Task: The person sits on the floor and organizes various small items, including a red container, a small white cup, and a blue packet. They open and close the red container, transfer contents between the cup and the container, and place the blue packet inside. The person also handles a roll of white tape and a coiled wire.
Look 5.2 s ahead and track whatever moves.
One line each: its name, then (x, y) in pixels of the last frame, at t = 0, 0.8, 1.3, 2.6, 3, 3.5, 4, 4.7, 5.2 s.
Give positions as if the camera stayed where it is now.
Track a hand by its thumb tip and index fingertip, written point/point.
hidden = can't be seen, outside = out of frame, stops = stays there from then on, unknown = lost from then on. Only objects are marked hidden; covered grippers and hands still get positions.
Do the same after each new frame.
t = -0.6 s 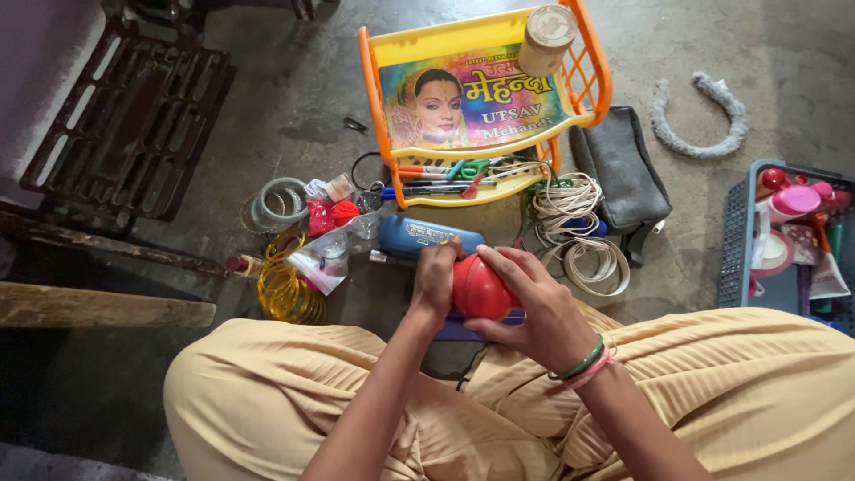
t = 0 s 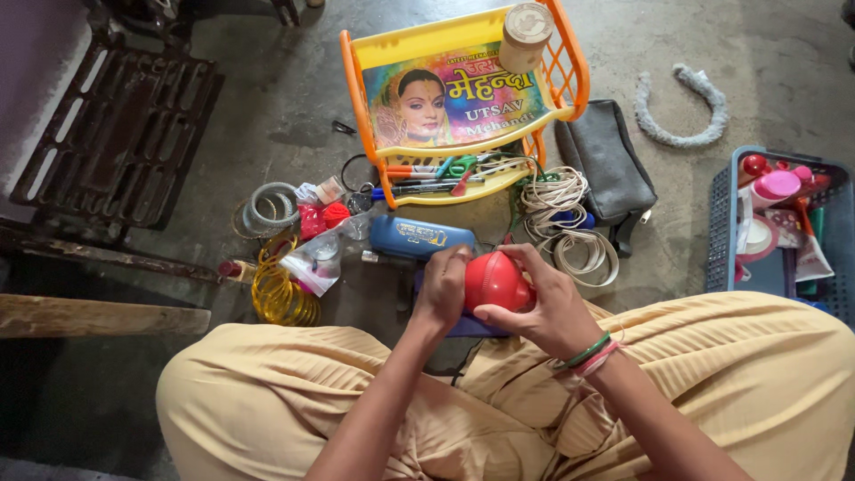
red round container base: (472, 285) (468, 293) (483, 289) (654, 226) (609, 268) (601, 265) stops
red domed container lid: (500, 283) (493, 293) (544, 292) (561, 308) stops
coiled white tape strip: (586, 258) (586, 258) (586, 258) (605, 240) (564, 230) (477, 262) (473, 262) (495, 288) (499, 268)
left hand: (460, 250)/(468, 267) (473, 271)/(490, 293) (470, 257)/(502, 264) (570, 273)/(573, 268) (506, 268)/(502, 270) (435, 254)/(450, 258) (450, 258)/(463, 246) (488, 288)/(491, 265) (455, 259)/(464, 257)
right hand: (476, 313)/(499, 252) (504, 265)/(489, 256) (544, 254)/(545, 257) (672, 245)/(668, 231) (629, 273)/(633, 259) (649, 238)/(650, 221) (471, 304)/(487, 256) (516, 271)/(497, 259) (533, 262)/(521, 251)

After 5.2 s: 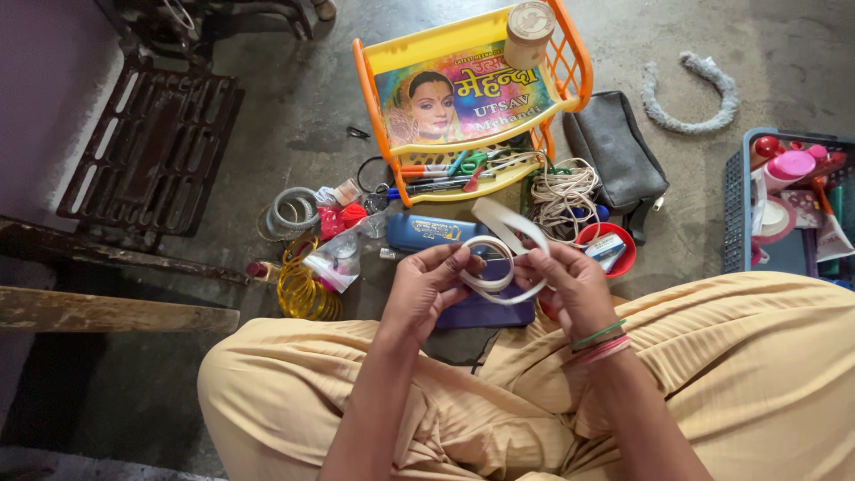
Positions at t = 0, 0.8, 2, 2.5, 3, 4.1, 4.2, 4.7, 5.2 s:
coiled white tape strip: (502, 257) (535, 247) (500, 258) (493, 273) (486, 261) (479, 273) (473, 285) (478, 264) (481, 271)
left hand: (462, 253)/(471, 252) (446, 250)/(445, 242) (435, 246)/(436, 240) (446, 257)/(447, 249) (438, 250)/(439, 250) (442, 258)/(422, 245) (452, 260)/(429, 245) (464, 265)/(440, 249) (475, 280)/(473, 260)
right hand: (539, 254)/(527, 244) (639, 232)/(630, 215) (529, 268)/(522, 263) (513, 266)/(522, 237) (514, 269)/(508, 270) (538, 259)/(530, 247) (491, 286)/(495, 231) (492, 274)/(492, 265) (487, 266)/(492, 255)

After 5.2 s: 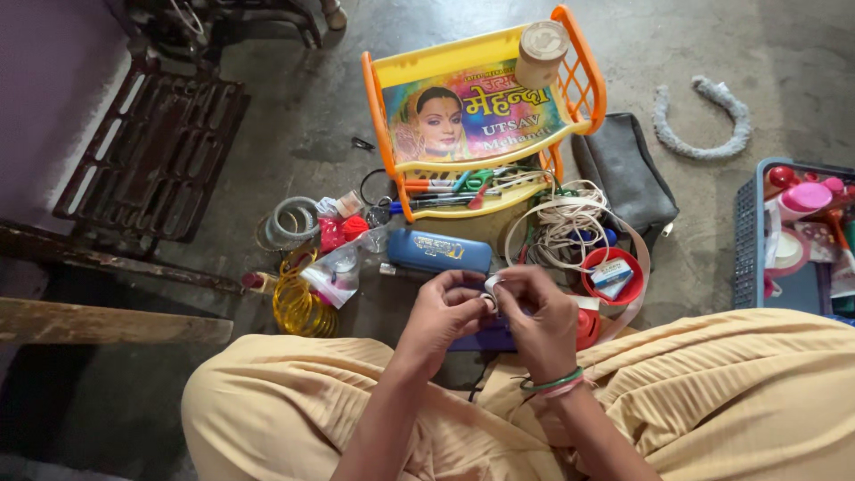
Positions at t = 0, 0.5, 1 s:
left hand: (484, 301)/(482, 279) (485, 299)/(489, 273) (499, 297)/(505, 282)
right hand: (498, 288)/(503, 277) (492, 313)/(489, 290) (509, 318)/(497, 298)

